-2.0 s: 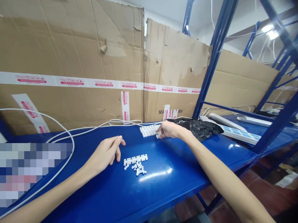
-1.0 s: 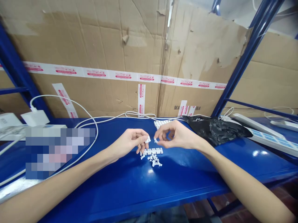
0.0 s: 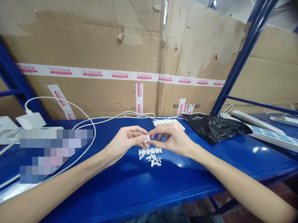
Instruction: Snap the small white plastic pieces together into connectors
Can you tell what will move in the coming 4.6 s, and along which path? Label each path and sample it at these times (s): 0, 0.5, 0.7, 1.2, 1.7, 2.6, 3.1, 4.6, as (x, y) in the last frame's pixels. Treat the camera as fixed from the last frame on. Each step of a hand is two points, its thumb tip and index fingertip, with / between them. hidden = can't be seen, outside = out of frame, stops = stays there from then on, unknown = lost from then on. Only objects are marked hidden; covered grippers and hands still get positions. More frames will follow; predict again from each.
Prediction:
white plastic connector block: (147, 138) (143, 137) (135, 145) (135, 152) (138, 152) (136, 153) stops
tiny white plastic pin: (149, 138) (163, 150) (164, 161) stops
left hand: (150, 138)/(148, 136) (146, 137)/(144, 137) (138, 145)/(138, 143) (136, 155)/(136, 151) (138, 156)/(136, 152) (139, 151)/(135, 150) (138, 152)/(133, 151) (141, 138)/(137, 146)
right hand: (150, 143)/(148, 139) (162, 153)/(162, 150) (165, 169)/(167, 162) (163, 154)/(165, 147) (161, 157)/(161, 151) (163, 156)/(166, 149) (162, 157)/(163, 151) (176, 127)/(172, 127)

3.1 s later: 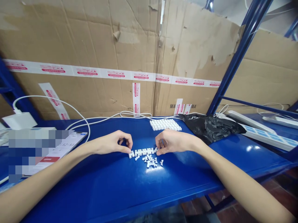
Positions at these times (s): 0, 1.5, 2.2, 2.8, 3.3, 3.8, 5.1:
white plastic connector block: hidden (171, 127) (165, 131) (142, 141) (138, 136) (141, 140) (143, 145)
left hand: (133, 152)/(129, 152) (137, 138)/(133, 147) (138, 134)/(138, 139) (146, 142)/(145, 145) (141, 138)/(139, 139) (144, 140)/(145, 143) (145, 148)/(145, 146)
right hand: (158, 157)/(159, 151) (173, 128)/(169, 127) (166, 133)/(164, 132) (143, 146)/(143, 144) (142, 167)/(142, 162) (144, 144)/(141, 138) (158, 165)/(158, 159)

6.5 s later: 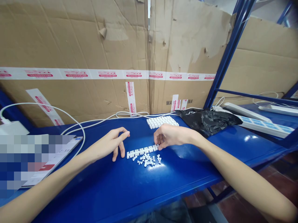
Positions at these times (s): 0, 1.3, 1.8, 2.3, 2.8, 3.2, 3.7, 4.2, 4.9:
white plastic connector block: hidden (172, 124) (171, 127) (141, 134) (133, 133) (139, 139) (140, 139) (130, 132) (138, 137)
left hand: (132, 132)/(130, 138) (125, 129)/(123, 134) (126, 130)/(124, 135) (141, 135)/(141, 143) (136, 131)/(135, 139) (142, 139)/(142, 146) (144, 140)/(143, 146) (134, 131)/(135, 138) (139, 137)/(142, 145)
right hand: (159, 151)/(158, 148) (174, 124)/(170, 123) (173, 129)/(169, 125) (141, 138)/(141, 135) (154, 156)/(154, 153) (144, 148)/(142, 137) (144, 144)/(141, 141) (147, 146)/(144, 143) (138, 142)/(136, 136)

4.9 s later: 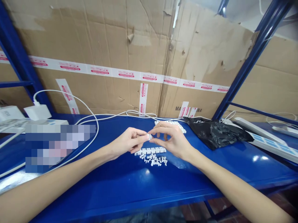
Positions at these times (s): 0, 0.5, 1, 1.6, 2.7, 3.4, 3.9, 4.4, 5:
white plastic connector block: (149, 136) (169, 146) (167, 148) stops
white plastic connector block: hidden hidden hidden hidden (186, 130) (181, 132) (152, 136) (146, 132) (152, 138)
left hand: (152, 136)/(152, 144) (140, 129)/(134, 137) (144, 130)/(138, 136) (144, 131)/(139, 137) (140, 129)/(134, 133) (139, 129)/(133, 133) (154, 136)/(151, 143) (149, 130)/(145, 137) (154, 137)/(152, 144)
right hand: (150, 141)/(148, 135) (173, 151)/(171, 149) (169, 153)/(168, 150) (169, 154)/(167, 150) unknown

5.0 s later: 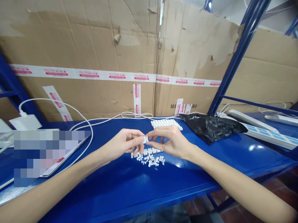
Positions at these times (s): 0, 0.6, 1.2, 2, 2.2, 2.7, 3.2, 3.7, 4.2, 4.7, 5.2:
white plastic connector block: (146, 139) (145, 140) (139, 137) (161, 136) (174, 142) (169, 146) stops
white plastic connector block: hidden hidden hidden hidden hidden hidden hidden (181, 127) (183, 130) (157, 130) (140, 130)
tiny white plastic pin: hidden (150, 137) (156, 150) hidden hidden hidden hidden hidden hidden hidden hidden
left hand: (148, 138)/(148, 145) (150, 136)/(150, 144) (145, 133)/(142, 141) (146, 134)/(142, 141) (137, 130)/(128, 139) (139, 130)/(131, 139) (139, 130)/(130, 141) (136, 129)/(126, 141) (137, 130)/(127, 141) (145, 131)/(142, 140) (144, 128)/(141, 139)
right hand: (147, 144)/(146, 141) (150, 144)/(149, 139) (156, 155)/(155, 151) (161, 142)/(160, 139) (175, 149)/(175, 145) (170, 152)/(168, 147) (172, 142)/(167, 137) (184, 127)/(182, 127) (186, 131)/(183, 130) (160, 135)/(159, 130) (153, 135)/(152, 130)

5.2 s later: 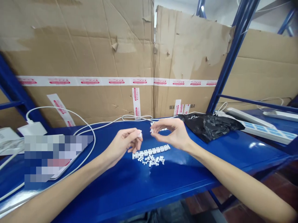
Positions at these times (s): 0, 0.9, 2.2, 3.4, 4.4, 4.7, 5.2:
white plastic connector block: (140, 133) (144, 138) (169, 134) (171, 145) stops
white plastic connector block: hidden hidden hidden hidden (178, 126) (180, 129) (150, 136)
left hand: (143, 130)/(141, 140) (149, 138)/(144, 149) (136, 127)/(134, 140) (139, 133)/(131, 143) (131, 130)/(127, 137) (131, 131)/(127, 137) (145, 134)/(144, 142)
right hand: (151, 137)/(150, 132) (145, 144)/(144, 141) (170, 140)/(168, 138) (174, 150)/(170, 147) (186, 127)/(179, 125) (186, 130)/(181, 129) (154, 140)/(154, 136)

